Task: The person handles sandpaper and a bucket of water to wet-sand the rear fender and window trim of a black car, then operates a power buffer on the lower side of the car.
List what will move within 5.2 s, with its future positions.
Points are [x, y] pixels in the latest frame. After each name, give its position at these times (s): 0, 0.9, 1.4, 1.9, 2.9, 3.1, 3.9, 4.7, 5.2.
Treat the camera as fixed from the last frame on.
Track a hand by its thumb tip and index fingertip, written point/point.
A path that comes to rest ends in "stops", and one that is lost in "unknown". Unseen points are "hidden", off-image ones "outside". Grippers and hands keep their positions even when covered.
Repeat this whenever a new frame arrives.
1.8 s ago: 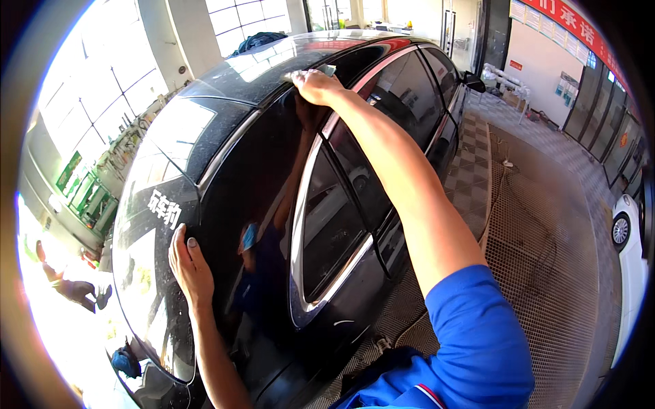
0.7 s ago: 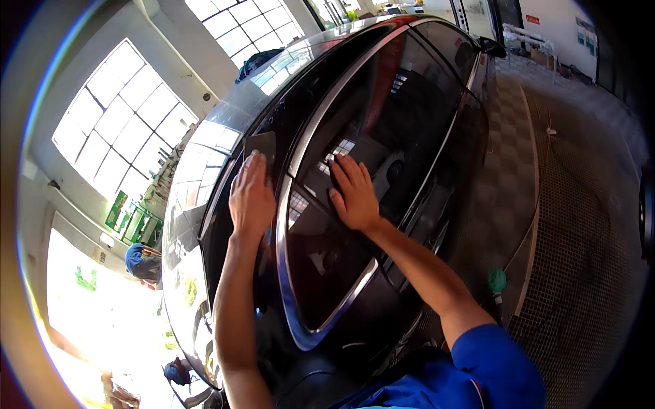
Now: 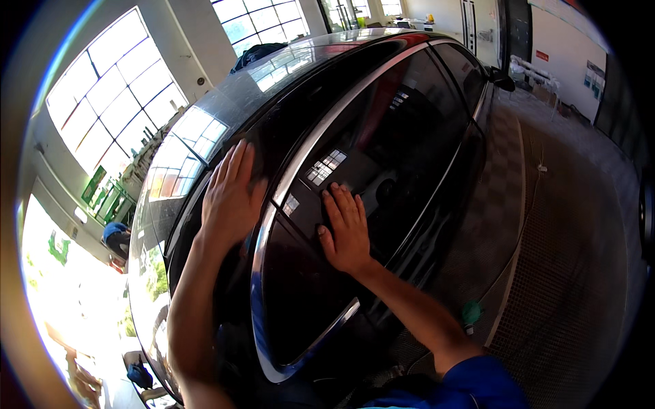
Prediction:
dark gray sandpaper sheet: [246, 155] [243, 156] [238, 171] [242, 148] [250, 145] [241, 177] [238, 156] [238, 146] [236, 145]
left hand: [258, 187]/[244, 149] [251, 187]/[239, 149] [248, 199]/[238, 162] [245, 178]/[236, 145] [252, 171]/[244, 138] [248, 192]/[242, 157] [222, 193]/[209, 159] [210, 188]/[208, 175] [209, 192]/[211, 180]

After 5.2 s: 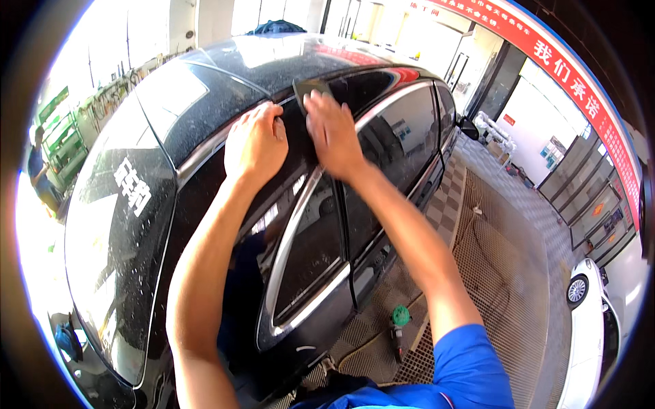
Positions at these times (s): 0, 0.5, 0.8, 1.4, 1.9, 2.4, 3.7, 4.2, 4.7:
dark gray sandpaper sheet: [311, 92] [327, 78] [325, 78] [328, 79] [318, 81] [316, 93] [321, 92] [321, 81] [318, 86]
left hand: [276, 118]/[275, 109] [286, 108]/[280, 116] [288, 107]/[279, 115] [284, 103]/[276, 114] [284, 102]/[276, 116] [278, 106]/[271, 119] [286, 111]/[279, 112] [287, 117]/[281, 115] [296, 114]/[288, 110]
right hand: [312, 118]/[310, 98] [322, 96]/[320, 84] [324, 100]/[321, 86] [322, 97]/[320, 82] [329, 107]/[327, 90] [318, 117]/[317, 98] [323, 116]/[322, 95] [319, 105]/[321, 87] [325, 108]/[325, 89]

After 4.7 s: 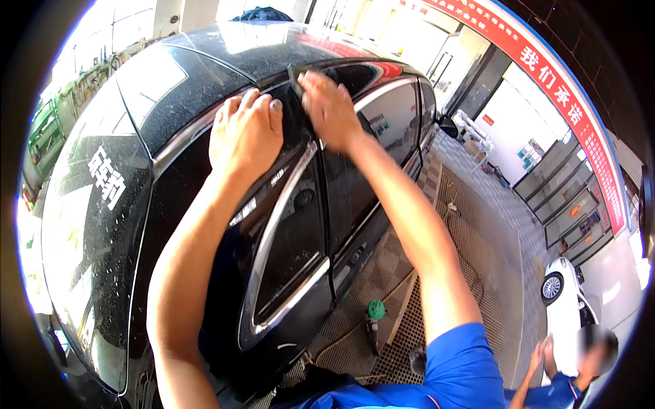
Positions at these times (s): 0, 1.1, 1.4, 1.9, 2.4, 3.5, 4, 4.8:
dark gray sandpaper sheet: [299, 80] [293, 89] [301, 83] [309, 74] [293, 89] [310, 75] [281, 94] hidden
left hand: [277, 108]/[268, 103] [261, 107]/[252, 99] [261, 106]/[253, 99] [269, 104]/[261, 99] [265, 105]/[257, 101] [268, 103]/[260, 98] [258, 107]/[250, 103] [302, 103]/[286, 109]
right hand: [304, 103]/[306, 83] [289, 112]/[294, 88] [290, 110]/[296, 87] [303, 91]/[307, 73] [294, 110]/[297, 87] [301, 91]/[307, 74] [284, 120]/[287, 94] [340, 74]/[340, 60]

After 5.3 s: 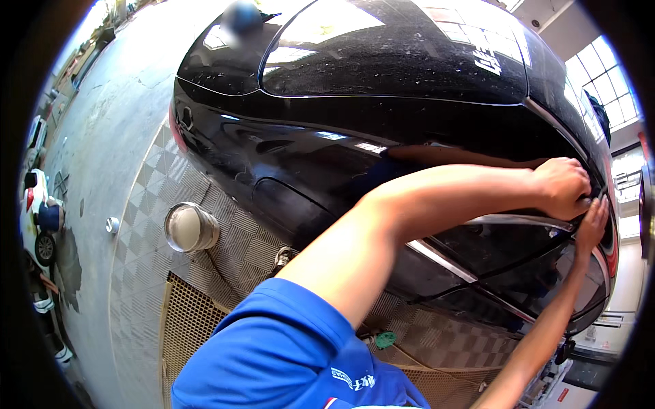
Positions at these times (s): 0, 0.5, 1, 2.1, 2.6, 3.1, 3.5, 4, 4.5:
dark gray sandpaper sheet: hidden [473, 213] [189, 236] [190, 245] [190, 245] hidden hidden hidden hidden
left hand: [576, 204]/[573, 194] [377, 271]/[391, 240] [186, 234]/[189, 232] [271, 311]/[272, 311] [263, 313]/[263, 309] [271, 299]/[269, 298] [273, 302]/[272, 305] [305, 343]/[300, 340] [294, 348]/[284, 347]
right hand: [591, 196]/[600, 189] [476, 243]/[474, 233] [243, 299]/[256, 288] [270, 402]/[268, 401] [272, 389]/[268, 390] [323, 392]/[325, 390] [326, 383]/[334, 383] [356, 347]/[362, 353] [357, 337]/[361, 344]

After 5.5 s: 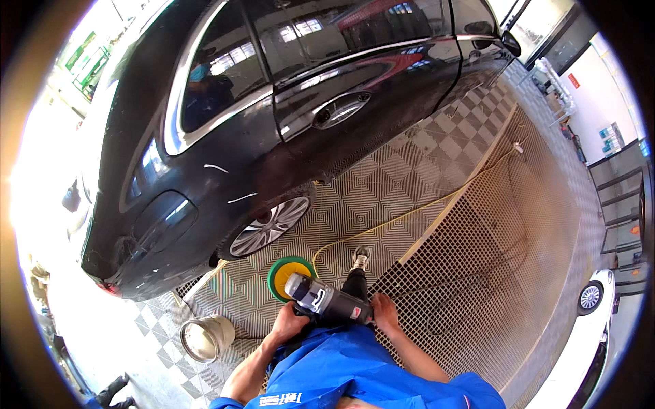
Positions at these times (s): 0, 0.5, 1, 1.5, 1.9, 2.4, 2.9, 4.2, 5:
power buffer with green pad: [315, 296] [300, 254] [245, 200] [278, 169] [258, 169] [254, 175] [253, 180] [280, 180] [262, 185]
left hand: [308, 317]/[303, 308] [287, 282]/[281, 267] [231, 217]/[221, 209] [245, 180]/[242, 169] [239, 181]/[232, 173] [238, 182]/[232, 173] [239, 189]/[233, 181] [254, 188]/[247, 183] [238, 198]/[233, 190]
right hand: [371, 302]/[372, 301] [341, 287]/[344, 271] [293, 239]/[294, 232] [298, 233]/[309, 226] [297, 224]/[303, 214] [296, 228]/[304, 224] [292, 231]/[301, 226] [301, 237]/[309, 228] [299, 235]/[304, 226]

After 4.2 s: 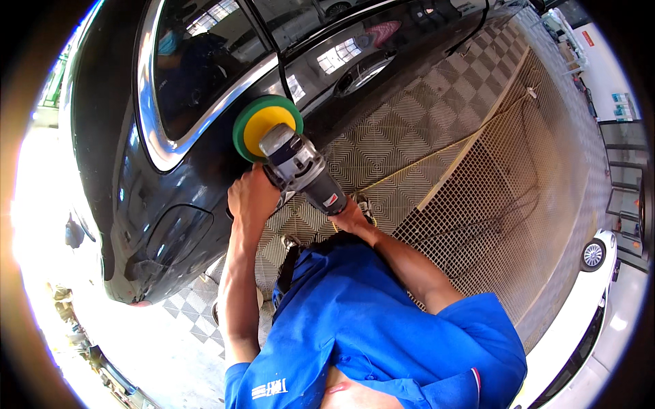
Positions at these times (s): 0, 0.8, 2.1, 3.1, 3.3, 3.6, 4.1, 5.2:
power buffer with green pad: [294, 160] [276, 170] [271, 180] [300, 145] [295, 145] [263, 182] [262, 183] [235, 199]
left hand: [269, 182]/[258, 175] [253, 197]/[244, 187] [249, 211]/[239, 201] [262, 171]/[257, 165] [259, 171]/[254, 166] [250, 202]/[242, 195] [242, 215]/[232, 203] [221, 251]/[215, 240]
right hand: [323, 212]/[329, 199] [323, 212]/[326, 200] [324, 214]/[328, 197] [335, 205]/[337, 198] [328, 207]/[334, 200] [324, 208]/[324, 193] [317, 208]/[317, 191] [306, 223]/[304, 211]

